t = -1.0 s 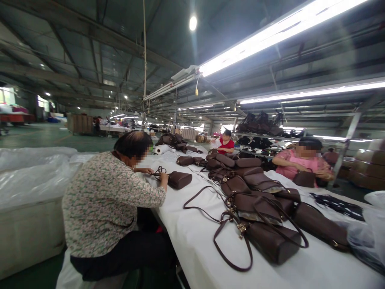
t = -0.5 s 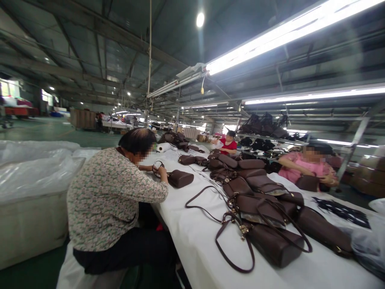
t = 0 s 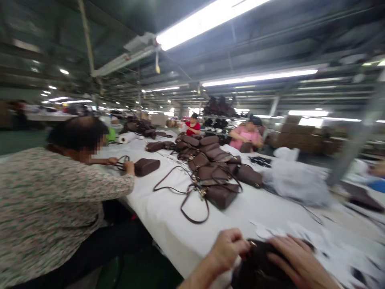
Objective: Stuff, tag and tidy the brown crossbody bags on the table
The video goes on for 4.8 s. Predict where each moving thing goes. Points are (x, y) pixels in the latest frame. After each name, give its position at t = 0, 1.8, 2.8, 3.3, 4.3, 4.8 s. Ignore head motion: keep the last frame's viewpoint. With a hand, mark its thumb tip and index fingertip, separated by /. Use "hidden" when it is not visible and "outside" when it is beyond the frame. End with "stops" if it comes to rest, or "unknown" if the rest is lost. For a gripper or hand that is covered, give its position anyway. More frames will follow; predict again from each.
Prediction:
brown crossbody bag with gold charm: (265, 267) outside outside stops
brown crossbody bag with gold charm: (221, 195) (221, 195) (220, 193) (225, 196) (235, 229) (234, 228)
left hand: (250, 246)/(246, 252) (209, 221)/(208, 218) (211, 223)/(212, 229) (209, 217)/(211, 221) (220, 220)/(217, 208) unknown
right hand: (269, 254)/(265, 251) outside (214, 188)/(213, 188) (235, 206)/(230, 199) outside outside

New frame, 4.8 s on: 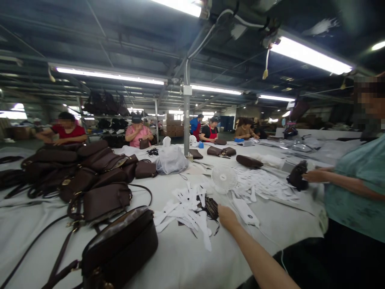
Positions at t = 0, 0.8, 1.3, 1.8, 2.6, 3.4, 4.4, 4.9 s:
brown crossbody bag with gold charm: (120, 249) (120, 249) (120, 249) (120, 249) (121, 267) (119, 265) (116, 271) (117, 266)
black hang tag: hidden (172, 251) outside hidden hidden hidden outside outside
right hand: (224, 213)/(220, 211) (181, 266)/(183, 257) outside/(159, 281) unknown

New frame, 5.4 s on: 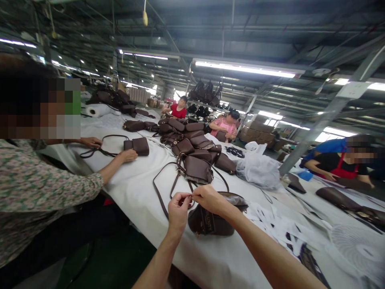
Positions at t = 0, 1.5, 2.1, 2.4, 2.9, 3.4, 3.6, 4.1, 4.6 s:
brown crossbody bag with gold charm: (215, 217) (221, 211) (216, 218) (216, 216) (221, 215) (218, 220) (229, 231) (231, 227) (226, 225)
black hang tag: (206, 222) (193, 222) (194, 189) (188, 195) (190, 207) (178, 236) (196, 250) (197, 243) (199, 241)
left hand: (191, 196)/(191, 196) (188, 199)/(190, 195) (187, 194)/(187, 193) (183, 196)/(184, 195) (185, 206)/(186, 204) (172, 226)/(172, 217) (205, 224)/(203, 210) (218, 205)/(214, 196) (196, 182)/(199, 180)
right hand: (195, 196)/(194, 204) (200, 209)/(188, 209) (197, 192)/(196, 194) (194, 196)/(190, 196) (196, 206)/(194, 203) (233, 214)/(230, 207) (239, 223)/(238, 218) (237, 218)/(238, 214) (236, 223)/(238, 223)

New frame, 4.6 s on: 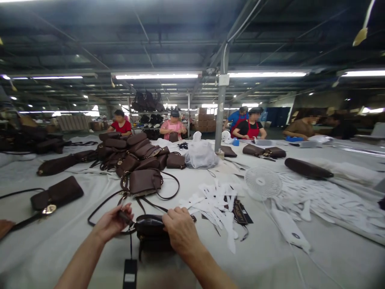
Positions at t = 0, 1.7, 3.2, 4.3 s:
brown crossbody bag with gold charm: (159, 233) (146, 230) stops
black hang tag: (130, 274) (106, 284) hidden (102, 271)
left hand: (124, 206)/(127, 202) (112, 176)/(112, 178) (148, 184)/(149, 182) (147, 175)/(146, 181)
right hand: (162, 227)/(165, 225) (211, 139)/(208, 140) (144, 152)/(139, 156) (146, 187)/(152, 190)

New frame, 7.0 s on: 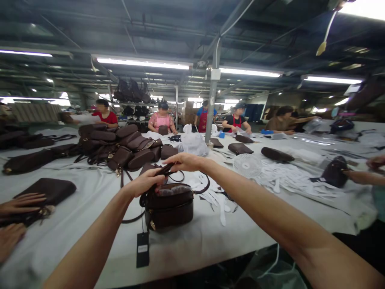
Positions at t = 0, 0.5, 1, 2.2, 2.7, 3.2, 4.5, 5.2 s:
brown crossbody bag with gold charm: (170, 206) (170, 204) (172, 203) (171, 202) (169, 204) (167, 209) (164, 215) (166, 215)
black hang tag: (143, 250) (146, 245) (148, 242) (147, 240) (145, 245) (138, 252) (137, 254) (139, 245)
white paper strap tie: hidden (225, 216) hidden (226, 209) (226, 207) (196, 201) (174, 203) (172, 193)
left hand: (166, 179)/(163, 180) (166, 176)/(160, 179) (166, 176)/(160, 180) (165, 177)/(159, 181) (164, 178)/(158, 180) (159, 177)/(158, 179) (162, 180)/(161, 179) (165, 185)/(166, 171)
right hand: (173, 167)/(165, 164) (223, 210)/(224, 210) unknown

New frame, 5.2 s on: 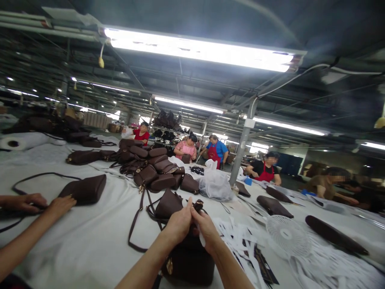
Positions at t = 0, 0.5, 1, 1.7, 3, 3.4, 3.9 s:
brown crossbody bag with gold charm: (189, 258) (190, 259) (191, 250) (196, 256) (197, 254) (197, 251) (199, 250)
white paper strap tie: (200, 234) (198, 232) (196, 220) (198, 212) (196, 218) (198, 209) (200, 201)
left hand: (194, 220)/(196, 205) (188, 220)/(191, 208) (192, 205)/(195, 208) (193, 208)/(196, 213) (191, 214)/(194, 213) (193, 213)/(194, 216) (197, 222)/(209, 215)
right hand: (190, 208)/(189, 215) (194, 204)/(195, 212) (192, 206)/(190, 213) (198, 210)/(197, 215) (195, 209)/(192, 211) (199, 195)/(197, 197) (199, 185)/(195, 185)

